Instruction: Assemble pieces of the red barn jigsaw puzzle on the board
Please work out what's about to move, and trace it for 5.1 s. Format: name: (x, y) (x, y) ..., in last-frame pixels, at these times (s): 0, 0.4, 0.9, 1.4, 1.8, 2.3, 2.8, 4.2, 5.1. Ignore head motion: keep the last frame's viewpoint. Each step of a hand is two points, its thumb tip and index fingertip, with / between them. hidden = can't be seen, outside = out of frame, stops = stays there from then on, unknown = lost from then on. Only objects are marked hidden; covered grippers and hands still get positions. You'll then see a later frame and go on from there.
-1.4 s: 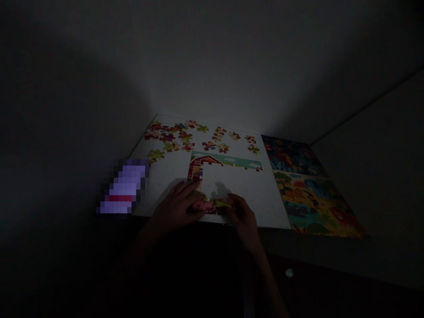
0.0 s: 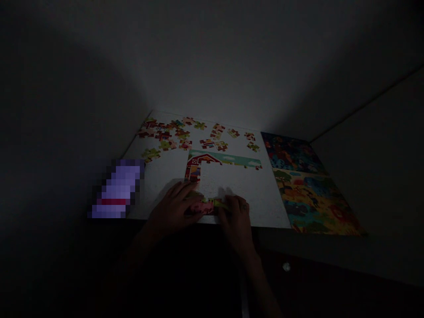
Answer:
green and orange edge puzzle piece: (222, 146) (222, 146) (222, 146) (222, 146) (222, 146) (222, 146) (223, 146) (236, 143) (241, 142)
left hand: (199, 212)/(201, 199) (200, 212)/(202, 198) (215, 220)/(222, 214) (198, 197)/(202, 186) stops
right hand: (220, 207)/(224, 197) (220, 207)/(222, 197) (253, 184)/(249, 180) (234, 147)/(231, 143) (225, 147)/(226, 144) (220, 148)/(225, 144) (220, 149)/(228, 145) (238, 141)/(237, 140) (242, 142)/(237, 137)

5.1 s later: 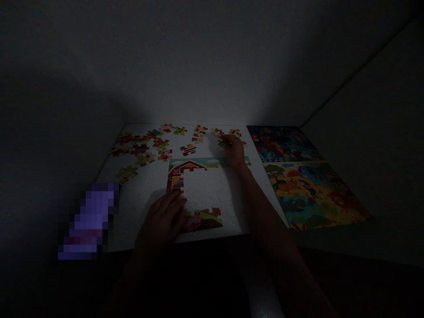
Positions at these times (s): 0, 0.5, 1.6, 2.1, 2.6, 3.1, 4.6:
green and orange edge puzzle piece: (224, 142) (227, 142) (228, 186) (227, 212) (219, 218) (216, 217) (220, 217)
left hand: (184, 212)/(187, 200) (183, 212)/(186, 200) (188, 221)/(188, 206) (187, 225)/(191, 216) (207, 236)/(216, 225) (207, 236)/(215, 224) (213, 233)/(218, 220)
right hand: (225, 142)/(219, 137) (227, 142)/(223, 138) (227, 183)/(224, 181) (229, 210)/(224, 207) (222, 213)/(218, 214) (220, 214)/(216, 214) (231, 220)/(226, 212)

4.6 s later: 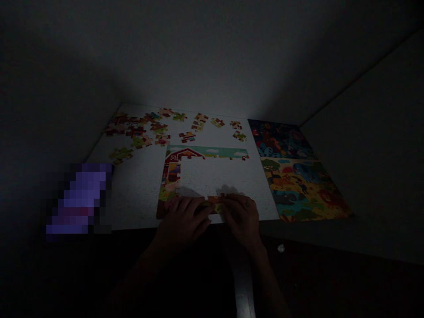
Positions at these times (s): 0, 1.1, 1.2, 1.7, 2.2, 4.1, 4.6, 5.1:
green and orange edge puzzle piece: (215, 205) (227, 204) stops
left hand: (207, 219)/(213, 207) (224, 208)/(230, 197) (223, 208)/(229, 197) (221, 210)/(229, 199) (222, 210)/(228, 199) (224, 211)/(229, 203) stops
right hand: (225, 208)/(221, 201) (250, 189)/(245, 186) (250, 183)/(245, 181) (250, 136)/(247, 132) (227, 140)/(224, 137) (220, 126)/(223, 125) (221, 123)/(222, 122) (222, 130)/(224, 129)

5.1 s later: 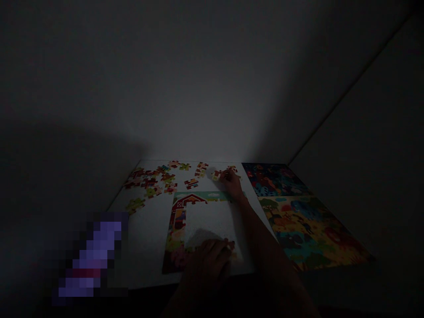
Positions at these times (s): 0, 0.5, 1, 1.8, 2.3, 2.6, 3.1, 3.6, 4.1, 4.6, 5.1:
red and green fence puzzle piece: (217, 175) (223, 189) (225, 199) (238, 230) (242, 243) (243, 244) (244, 247) (241, 247) stops
right hand: (221, 176)/(223, 175) (228, 189)/(229, 186) (231, 197)/(232, 195) (245, 228)/(245, 224) (249, 237)/(247, 234) (249, 238)/(247, 236) (249, 241)/(247, 237) (248, 242)/(246, 238) (246, 242)/(245, 239) stops

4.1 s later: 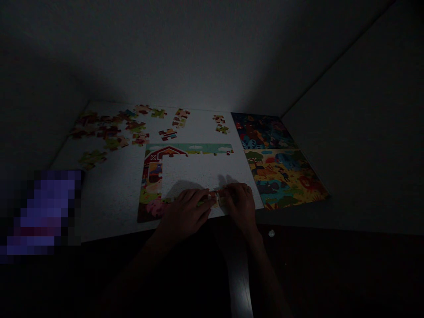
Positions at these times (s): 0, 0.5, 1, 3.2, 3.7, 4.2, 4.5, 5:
red and green fence puzzle piece: (221, 197) (220, 197) (219, 197) (233, 199) (228, 193) (243, 189) (229, 176) (191, 172)
left hand: (208, 209)/(216, 201) (208, 208)/(216, 199) (208, 209)/(213, 203) (208, 209)/(214, 199) (207, 208)/(216, 200) (204, 210)/(214, 201) (206, 211)/(210, 203) (207, 212)/(206, 209)
right hand: (226, 191)/(225, 189) (225, 191)/(224, 189) (223, 192)/(223, 188) (231, 228)/(225, 215) (231, 199)/(230, 187) (243, 194)/(240, 185) (230, 180)/(227, 174) (191, 173)/(188, 168)

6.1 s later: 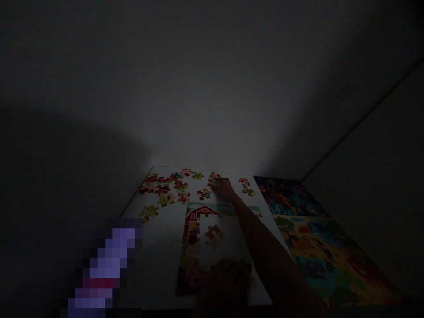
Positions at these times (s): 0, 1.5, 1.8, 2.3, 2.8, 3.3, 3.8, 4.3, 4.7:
red and green fence puzzle piece: (214, 236) (214, 236) (222, 237) (236, 238) (242, 239) (240, 240) (240, 240) (242, 241) (239, 238)
red fence edge puzzle piece: (213, 183) (267, 267) (261, 273) (264, 271) (263, 273) (261, 274) (263, 273) (263, 274) (266, 276)
left hand: (246, 288)/(249, 274) (242, 277)/(247, 266) (228, 256)/(226, 238) (248, 282)/(247, 252) (252, 281)/(256, 262) (252, 286)/(256, 277) (252, 286)/(255, 277) (240, 257)/(243, 244) (238, 245)/(233, 233)
right hand: (210, 186)/(212, 181) (272, 274)/(270, 254) (271, 271)/(267, 257) (271, 270)/(266, 259) (271, 277)/(264, 261) (270, 280)/(263, 264) (268, 280)/(263, 268) (268, 278)/(264, 271) (279, 274)/(273, 270)

